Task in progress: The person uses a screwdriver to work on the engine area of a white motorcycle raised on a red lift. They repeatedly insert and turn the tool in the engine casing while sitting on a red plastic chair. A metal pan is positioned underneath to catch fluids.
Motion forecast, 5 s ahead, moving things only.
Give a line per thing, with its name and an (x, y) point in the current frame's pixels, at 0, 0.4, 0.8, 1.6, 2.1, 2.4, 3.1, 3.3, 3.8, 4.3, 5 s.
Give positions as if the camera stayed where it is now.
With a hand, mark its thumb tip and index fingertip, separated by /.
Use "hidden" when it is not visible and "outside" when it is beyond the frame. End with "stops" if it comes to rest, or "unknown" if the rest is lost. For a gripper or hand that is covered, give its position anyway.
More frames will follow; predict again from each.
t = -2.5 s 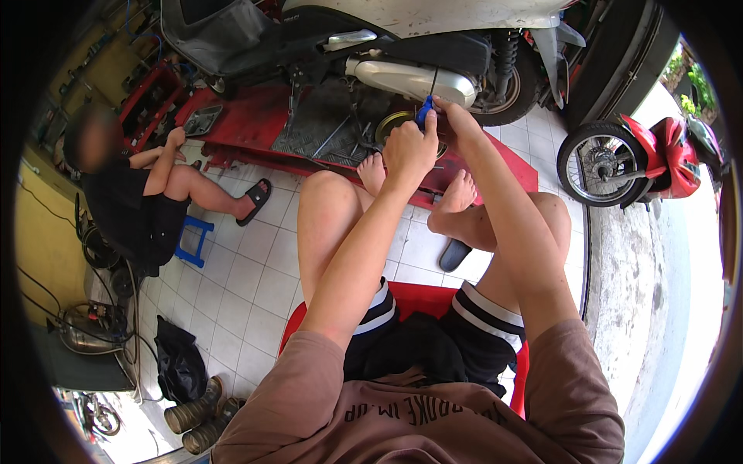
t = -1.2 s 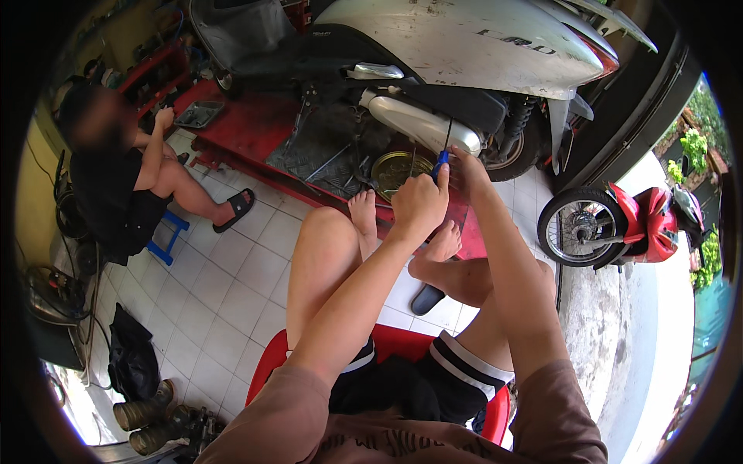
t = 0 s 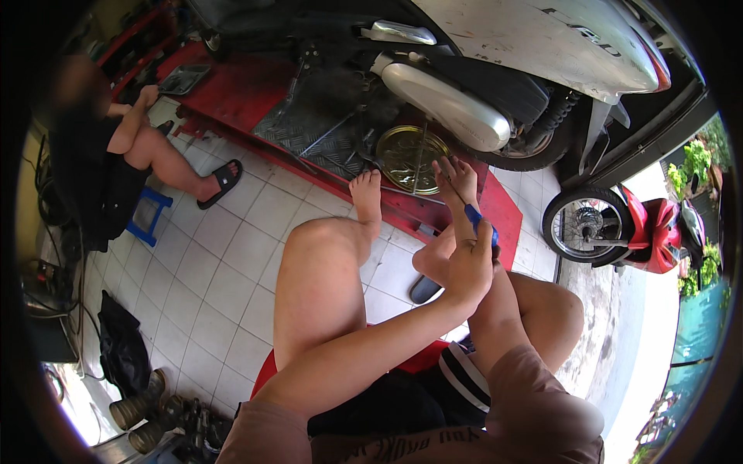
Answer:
blue-handled screwdriver: (467, 206) (467, 193) (487, 162) (462, 143) (450, 120) (450, 120) (408, 101) (414, 110) (419, 88) (409, 105) (406, 101)
left hand: (486, 215)/(491, 244) (494, 215)/(482, 249) (499, 210)/(474, 229) (487, 192)/(470, 196) (466, 169)/(453, 174) (465, 170)/(454, 175) (387, 121)/(419, 136) (401, 129)/(408, 149) (417, 93)/(414, 129) (389, 126)/(370, 137) (375, 108)/(385, 138)
right hand: (460, 161)/(450, 155) (460, 162)/(441, 162) (491, 139)/(474, 135) (460, 120)/(446, 121) (452, 100)/(439, 100) (452, 100)/(440, 99) (419, 110)/(402, 108) (418, 113)/(409, 116) (415, 94)/(411, 102) (393, 105)/(395, 115) (394, 101)/(401, 113)

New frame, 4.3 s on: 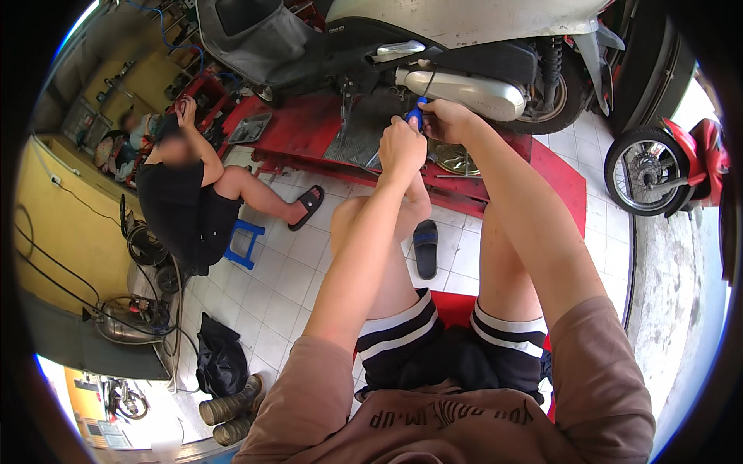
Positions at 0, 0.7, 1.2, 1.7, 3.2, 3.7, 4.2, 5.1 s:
left hand: (410, 119)/(401, 132) (397, 109)/(414, 130) (405, 107)/(407, 132) (399, 109)/(406, 132) (402, 103)/(412, 131) (400, 108)/(401, 131) (400, 109)/(398, 129) (410, 108)/(399, 123)

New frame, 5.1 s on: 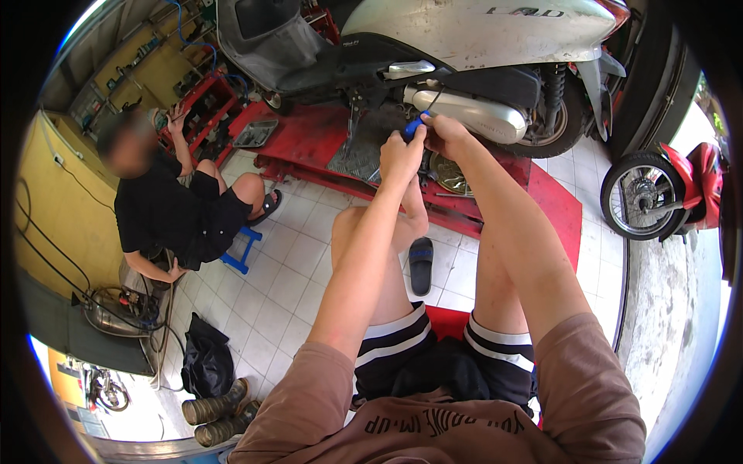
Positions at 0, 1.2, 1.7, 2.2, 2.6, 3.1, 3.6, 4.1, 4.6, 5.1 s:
blue-handled screwdriver: (425, 113) (431, 113) (427, 115) (425, 113) (423, 113) (425, 115) (428, 116) (434, 114) (434, 127) (433, 131)
left hand: (419, 126)/(406, 140) (420, 127)/(410, 139) (421, 132)/(406, 136) (415, 126)/(408, 144) (412, 126)/(403, 142) (421, 136)/(402, 134) (424, 137)/(404, 131) (423, 134)/(412, 139) (435, 150)/(417, 144) (439, 151)/(420, 145)
right hand: (421, 112)/(421, 121) (417, 114)/(421, 122) (417, 115)/(420, 122) (420, 118)/(420, 122) (420, 118)/(420, 121) (421, 118)/(419, 122) (424, 116)/(424, 122) (425, 115)/(427, 120) (426, 127)/(427, 134) (429, 126)/(431, 134)

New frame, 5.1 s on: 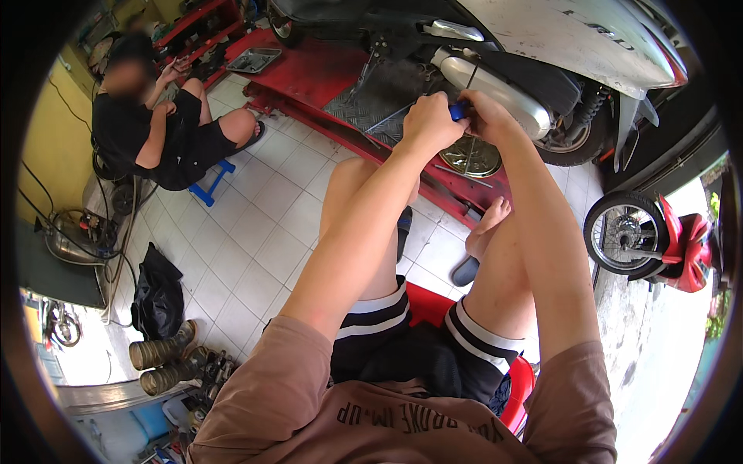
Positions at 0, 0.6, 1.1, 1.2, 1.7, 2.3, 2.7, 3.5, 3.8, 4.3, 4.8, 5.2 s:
blue-handled screwdriver: (463, 101) (465, 101) (463, 101) (465, 101) (464, 101) (465, 100) (466, 100) (467, 100) (464, 87) (461, 82) (455, 84) (461, 87)
left hand: (466, 123)/(445, 111) (469, 121)/(446, 106) (467, 122)/(446, 105) (468, 122)/(446, 105) (467, 122)/(447, 106) (468, 120)/(448, 108) (469, 120)/(449, 109) (466, 116)/(449, 106) (457, 99)/(447, 103) (449, 91)/(437, 98) (441, 89)/(427, 108) (450, 102)/(430, 99)
right hand: (458, 94)/(458, 103) (463, 91)/(461, 98) (460, 92)/(459, 99) (461, 94)/(459, 100) (462, 94)/(460, 101) (463, 93)/(460, 100) (463, 94)/(461, 100) (463, 92)/(462, 100) (464, 90)/(463, 96) (453, 82)/(455, 89) (447, 85)/(451, 92) (444, 85)/(447, 94)

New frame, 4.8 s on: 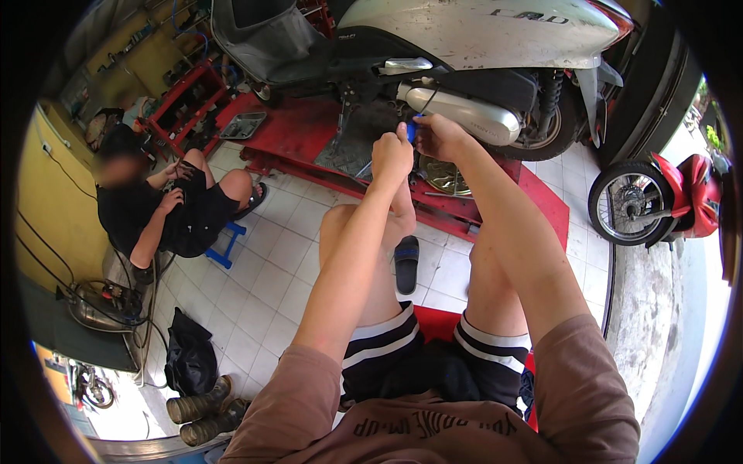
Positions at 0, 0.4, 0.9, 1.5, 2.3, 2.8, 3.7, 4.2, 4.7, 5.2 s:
blue-handled screwdriver: (418, 116) (424, 117) (421, 113) (422, 114) (434, 123) (432, 127) (403, 136) (405, 123) (384, 119) (409, 120)
left hand: (405, 124)/(399, 144) (415, 134)/(399, 136) (420, 131)/(402, 139) (419, 132)/(398, 140) (428, 146)/(408, 138) (438, 157)/(415, 149) (421, 145)/(412, 152) (425, 133)/(417, 138) (405, 129)/(405, 134) (423, 135)/(421, 140)
right hand: (412, 118)/(417, 124) (409, 119)/(414, 126) (409, 115)/(414, 122) (410, 115)/(414, 125) (425, 121)/(425, 128) (424, 124)/(425, 130) (447, 97)/(442, 96) (446, 84)/(447, 85) (444, 140)/(448, 144) (452, 178)/(454, 183)

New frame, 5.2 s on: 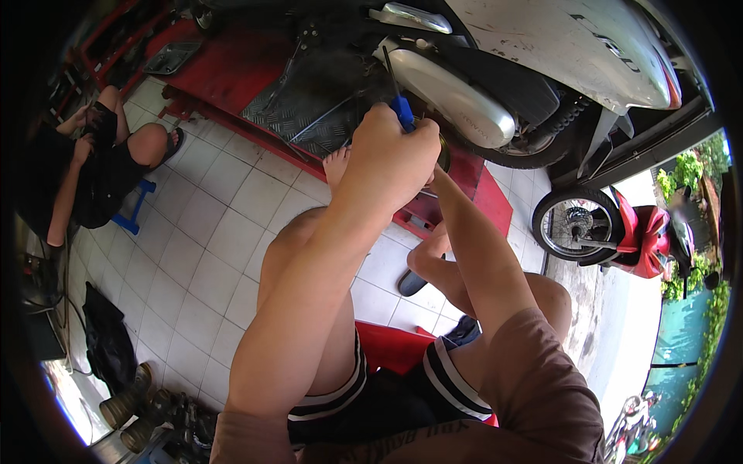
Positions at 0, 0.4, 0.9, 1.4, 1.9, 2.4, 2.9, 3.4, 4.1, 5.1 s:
blue-handled screwdriver: (398, 97) (467, 146) (519, 185) (488, 214) (478, 198) (436, 199) (431, 201) (441, 197) (473, 216) hidden
metal T-handle socket wrench: hidden hidden (434, 162) (434, 162) (434, 162) (434, 162) (425, 146) (447, 176) (545, 238) (550, 210)
left hand: (415, 128)/(408, 132) (467, 177)/(454, 183) (513, 212)/(505, 197) (486, 239)/(472, 234) (484, 223)/(473, 220) (432, 211)/(421, 206) (390, 179)/(391, 173) (404, 157)/(405, 155) (464, 260)/(457, 247) (499, 243)/(487, 239)
right hand: (402, 161)/(402, 166) (498, 124)/(484, 138) (513, 145)/(498, 157) (502, 180)/(499, 193) (492, 179)/(493, 196) (447, 197)/(447, 202) (435, 195)/(438, 194) (444, 187)/(439, 189) (483, 201)/(475, 195) (505, 185)/(499, 182)

